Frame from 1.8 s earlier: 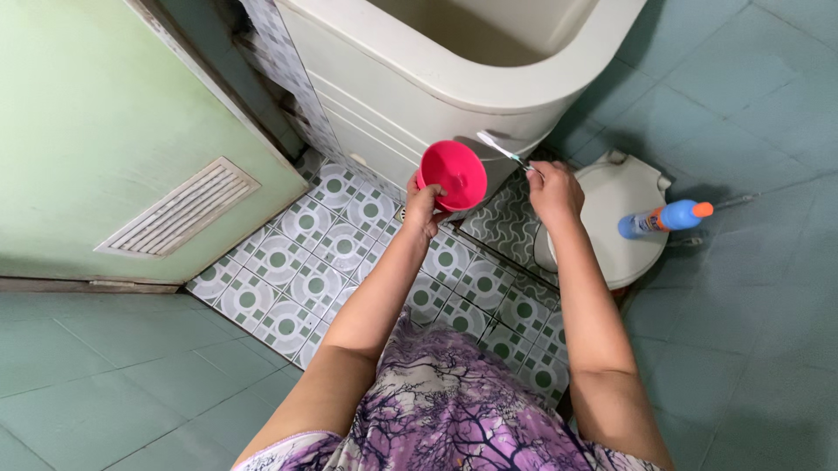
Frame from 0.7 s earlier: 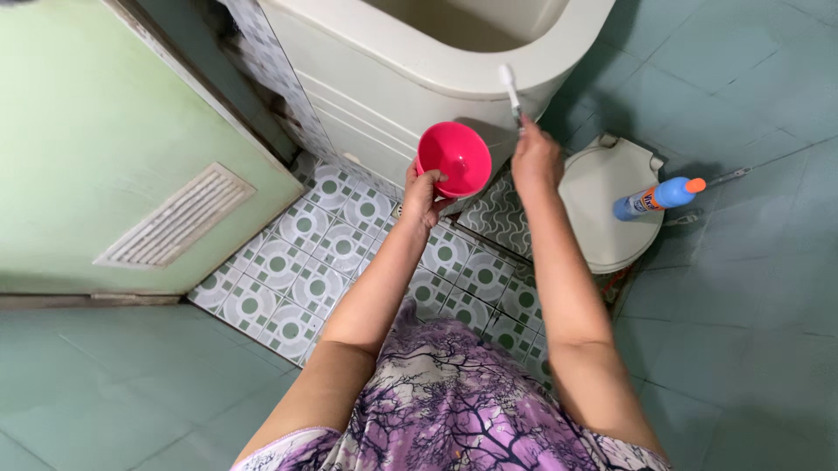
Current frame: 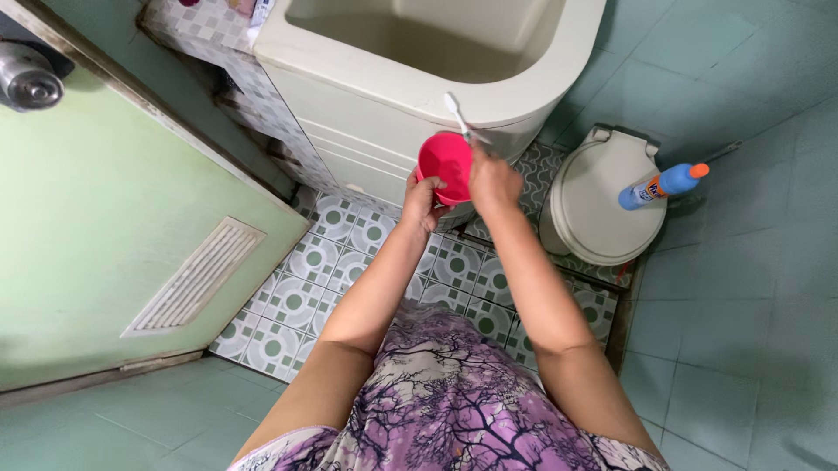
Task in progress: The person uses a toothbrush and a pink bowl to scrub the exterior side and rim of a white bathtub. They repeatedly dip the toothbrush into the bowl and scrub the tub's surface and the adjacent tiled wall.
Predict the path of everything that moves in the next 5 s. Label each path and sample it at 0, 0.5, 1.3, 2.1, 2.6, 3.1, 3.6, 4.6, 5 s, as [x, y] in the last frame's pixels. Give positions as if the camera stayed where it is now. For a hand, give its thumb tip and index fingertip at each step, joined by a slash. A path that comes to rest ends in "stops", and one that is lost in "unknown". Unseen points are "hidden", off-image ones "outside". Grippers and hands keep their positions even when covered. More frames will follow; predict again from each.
white and green toothbrush: [463, 126] [453, 130] [503, 123] [559, 129] [541, 120] [488, 118] [472, 124] [536, 114] [543, 111]
right hand: [476, 158]/[475, 138] [473, 165]/[472, 144] [507, 150]/[507, 150] [552, 156]/[560, 141] [542, 145]/[543, 138] [497, 147]/[494, 140] [484, 153]/[484, 131] [537, 142]/[538, 137] [544, 139]/[545, 128]

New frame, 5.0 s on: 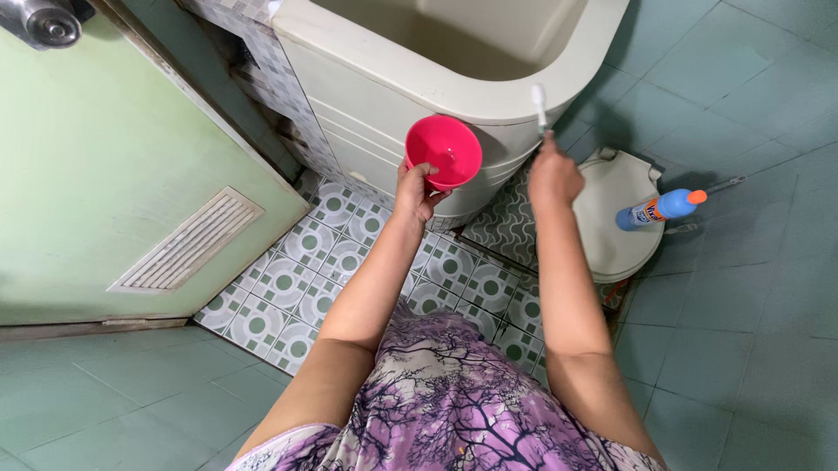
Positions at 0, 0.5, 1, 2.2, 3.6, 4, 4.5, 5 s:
pink plastic bowl: [443, 152] [439, 153] [437, 154] [427, 150] stops
white and green toothbrush: [543, 120] [506, 126] [487, 131] [510, 125] [551, 123] [518, 122] [466, 126] [468, 126]
left hand: [434, 168]/[417, 151] [428, 168]/[417, 150] [428, 169]/[413, 154] [416, 166]/[402, 150] stops
right hand: [541, 147]/[544, 137] [510, 158]/[515, 136] [494, 157]/[496, 144] [513, 150]/[513, 142] [549, 149]/[553, 133] [520, 157]/[522, 136] [476, 152]/[478, 133] [476, 158]/[477, 135]

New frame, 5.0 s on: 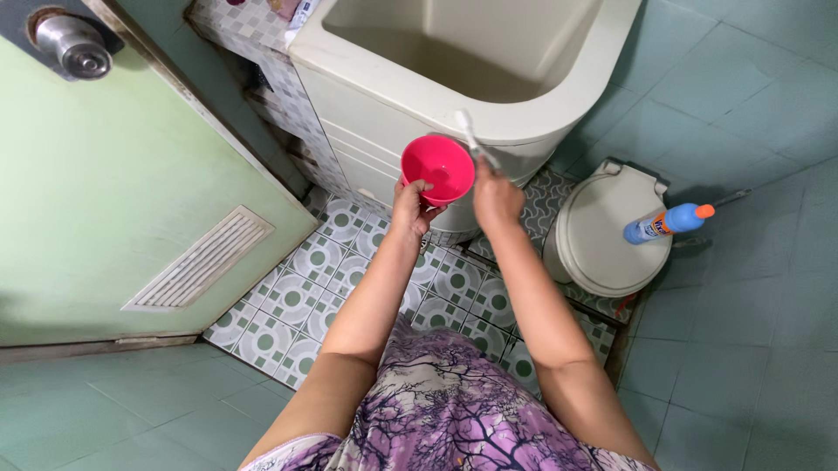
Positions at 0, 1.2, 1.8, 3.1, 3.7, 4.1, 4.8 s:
pink plastic bowl: [437, 169] [456, 173] [464, 175] [460, 176] [471, 180] [484, 188] [485, 198]
white and green toothbrush: [474, 144] [489, 148] [487, 150] [515, 148] [524, 148] [479, 156] [554, 153]
left hand: [429, 184]/[413, 168] [447, 187]/[432, 172] [458, 190]/[444, 173] [449, 190]/[433, 173] [460, 193]/[446, 176] [474, 202]/[467, 181] [468, 207]/[461, 185]
right hand: [482, 175]/[483, 152] [501, 176]/[501, 157] [501, 180]/[500, 160] [522, 176]/[522, 161] [528, 184]/[530, 166] [497, 186]/[494, 167] [553, 185]/[557, 170]

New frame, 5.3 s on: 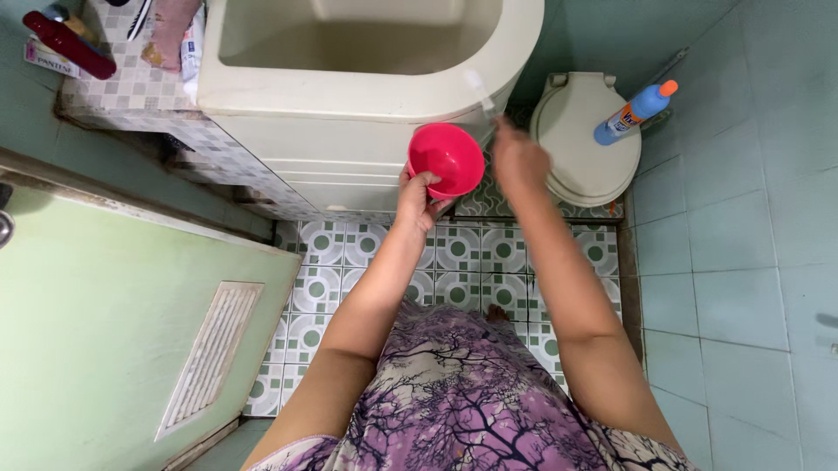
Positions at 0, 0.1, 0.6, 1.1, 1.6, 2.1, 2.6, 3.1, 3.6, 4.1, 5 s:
pink plastic bowl: [446, 160] [443, 162] [443, 162] [440, 163] [457, 156] [470, 143] [476, 128] [476, 123] [507, 113] [579, 61] outside
white and green toothbrush: [487, 103] [520, 93] [497, 92] [455, 110] [447, 120] [460, 106] [493, 40] [525, 46] [551, 127] [632, 46] outside
left hand: [436, 178]/[419, 157] [434, 178]/[415, 159] [433, 178]/[415, 159] [432, 179]/[416, 161] [454, 173]/[437, 157] [470, 161]/[449, 148] [474, 148]/[448, 138] [474, 145]/[446, 132] [506, 137]/[466, 117] [575, 80]/[542, 65] outside
right hand: [500, 136]/[500, 116] [525, 129]/[526, 105] [508, 126]/[508, 117] [475, 143]/[471, 120] [471, 149]/[464, 131] [490, 131]/[478, 112] [519, 69]/[508, 44] [551, 66]/[541, 51] [580, 127]/[568, 125] [664, 61]/[653, 45] outside

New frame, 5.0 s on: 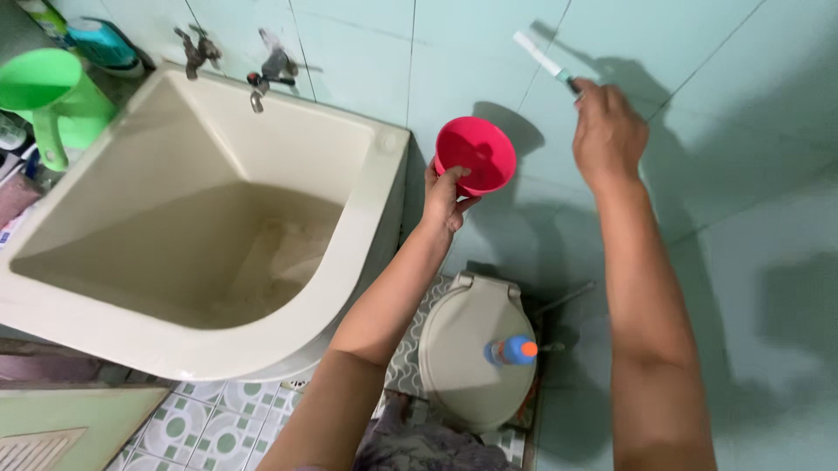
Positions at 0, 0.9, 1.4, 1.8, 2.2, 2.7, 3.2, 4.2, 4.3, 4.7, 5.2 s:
pink plastic bowl: [474, 156] [481, 121] [468, 112] [462, 112] [460, 111] [460, 108] [450, 107] [435, 113] [437, 112] [447, 123] [448, 124]
white and green toothbrush: [555, 69] outside outside [514, 43] outside outside outside [479, 108] [479, 118] outside outside
left hand: [465, 171]/[443, 154] [474, 132]/[449, 125] [464, 122]/[439, 115] [459, 122]/[434, 114] [458, 123]/[430, 118] [458, 119]/[431, 113] [448, 116]/[423, 108] [438, 138]/[394, 118] [441, 138]/[394, 117] [446, 138]/[414, 129] [446, 138]/[414, 133]
right hand: [581, 102]/[579, 86] [605, 14]/[608, 12] [599, 8]/[603, 3] [560, 43]/[563, 28] outside outside outside [512, 114]/[498, 107] [509, 123]/[495, 117] [564, 1]/outside outside

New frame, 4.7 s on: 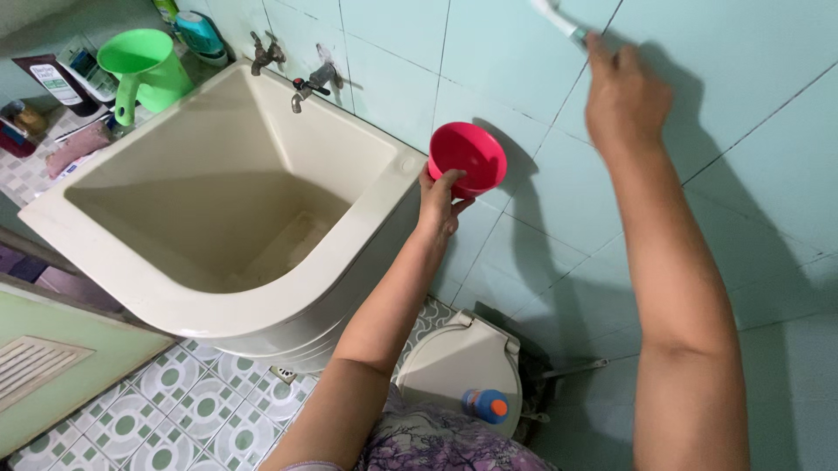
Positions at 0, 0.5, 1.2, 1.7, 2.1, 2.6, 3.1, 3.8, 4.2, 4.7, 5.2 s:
pink plastic bowl: [467, 158] [469, 160] [469, 166] [467, 168] [464, 172] [465, 175] [475, 176] [496, 185] [497, 183] [476, 182] [469, 183]
white and green toothbrush: [571, 29] [597, 11] [544, 39] [533, 25] [506, 90] [500, 112] [519, 129] [553, 114] [562, 124] [578, 65] [561, 64]
left hand: [461, 173]/[437, 157] [462, 172]/[437, 161] [462, 176]/[442, 165] [460, 177]/[442, 165] [458, 180]/[437, 170] [461, 184]/[439, 173] [471, 186]/[449, 173] [490, 192]/[464, 182] [490, 193]/[464, 181] [469, 194]/[445, 183] [463, 193]/[436, 183]
right hand: [595, 66]/[583, 36] [613, 28]/outside [569, 68]/[562, 37] [573, 74]/[561, 35] [531, 107]/[526, 85] [526, 127]/[513, 103] [549, 143]/[535, 120] [590, 140]/[576, 112] [587, 144]/[580, 124] [603, 100]/[601, 66] [588, 96]/[585, 57]

